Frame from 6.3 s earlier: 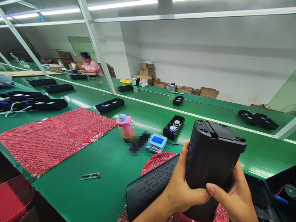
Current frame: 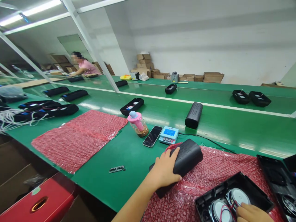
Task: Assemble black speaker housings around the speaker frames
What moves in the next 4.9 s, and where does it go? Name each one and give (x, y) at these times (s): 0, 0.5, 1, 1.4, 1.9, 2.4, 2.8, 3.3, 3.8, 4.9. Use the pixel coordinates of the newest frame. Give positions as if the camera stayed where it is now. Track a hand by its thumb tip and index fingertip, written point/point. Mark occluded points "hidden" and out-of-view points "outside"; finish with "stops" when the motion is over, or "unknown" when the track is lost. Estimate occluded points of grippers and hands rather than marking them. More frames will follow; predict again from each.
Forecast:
black speaker with patterned housing: (178, 165) (178, 167) (178, 170) (178, 170) (185, 170) (184, 168) (184, 169) (181, 165) (179, 167) (181, 170)
left hand: (180, 180)/(178, 148) (184, 190)/(185, 157) (183, 191)/(183, 158) (184, 190)/(184, 157) (187, 190)/(186, 159) (189, 189)/(186, 158) (190, 190)/(186, 159) (190, 183)/(183, 153) (187, 184)/(184, 156) (180, 184)/(180, 155)

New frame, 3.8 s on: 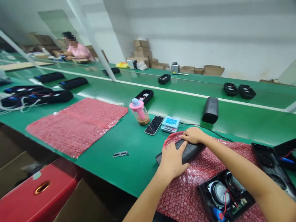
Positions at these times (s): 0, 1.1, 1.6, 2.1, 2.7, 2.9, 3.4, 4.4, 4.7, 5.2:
black speaker with patterned housing: (181, 152) (184, 154) (173, 152) (173, 150) stops
left hand: (189, 166)/(186, 143) (182, 166)/(182, 142) (177, 157)/(180, 135) stops
right hand: (179, 138)/(186, 139) (186, 136)/(190, 141) (186, 148)/(178, 136) (177, 152)/(176, 136) (178, 152)/(177, 136) (179, 152)/(177, 136) stops

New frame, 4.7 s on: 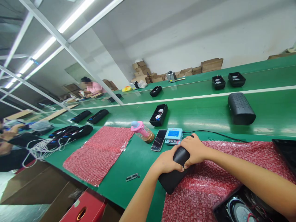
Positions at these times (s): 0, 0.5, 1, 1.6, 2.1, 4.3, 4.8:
black speaker with patterned housing: (179, 165) (179, 165) (179, 167) (181, 169) (186, 176) (229, 108) (229, 108)
black speaker frame with two drivers: (247, 207) (247, 207) (247, 207) (247, 207) (247, 207) (247, 207) (245, 192)
black speaker frame with two drivers: (159, 115) (159, 115) (159, 115) (159, 115) (159, 115) (178, 124) (181, 183)
left hand: (183, 171)/(182, 146) (183, 172)/(181, 146) (184, 171)/(182, 148) (186, 170)/(182, 148) (186, 186)/(186, 148) (182, 105)/(181, 110) (187, 165)/(185, 171)
right hand: (185, 165)/(181, 149) (185, 165)/(181, 149) (185, 165)/(179, 150) (193, 161)/(180, 152) (197, 165)/(187, 155) unknown

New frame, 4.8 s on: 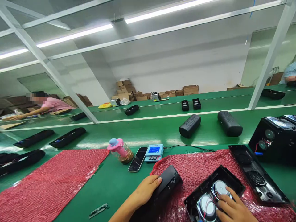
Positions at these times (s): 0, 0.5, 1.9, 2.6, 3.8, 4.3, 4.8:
black speaker frame with two drivers: (212, 193) (209, 181) (190, 163) (189, 164) (195, 175) stops
black speaker frame with two drivers: (157, 194) (153, 198) (216, 207) (219, 213) stops
curved black housing cover: (255, 174) (255, 174) (255, 174) (229, 152) (192, 164) stops
left hand: (164, 176)/(163, 186) (162, 171)/(162, 182) (203, 169)/(197, 167) (191, 195)/(182, 170) (176, 187)/(181, 157) (176, 184)/(181, 156) (175, 184)/(181, 157)

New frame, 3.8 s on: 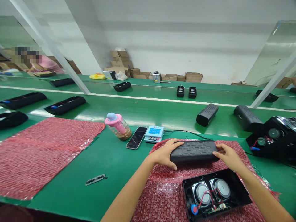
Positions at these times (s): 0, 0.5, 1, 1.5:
left hand: (176, 169)/(183, 142) (177, 166)/(183, 142) (175, 167)/(183, 143) (178, 166)/(171, 137)
right hand: (213, 151)/(213, 148) (214, 151)/(213, 148) (214, 151)/(212, 147) (211, 153)/(209, 142)

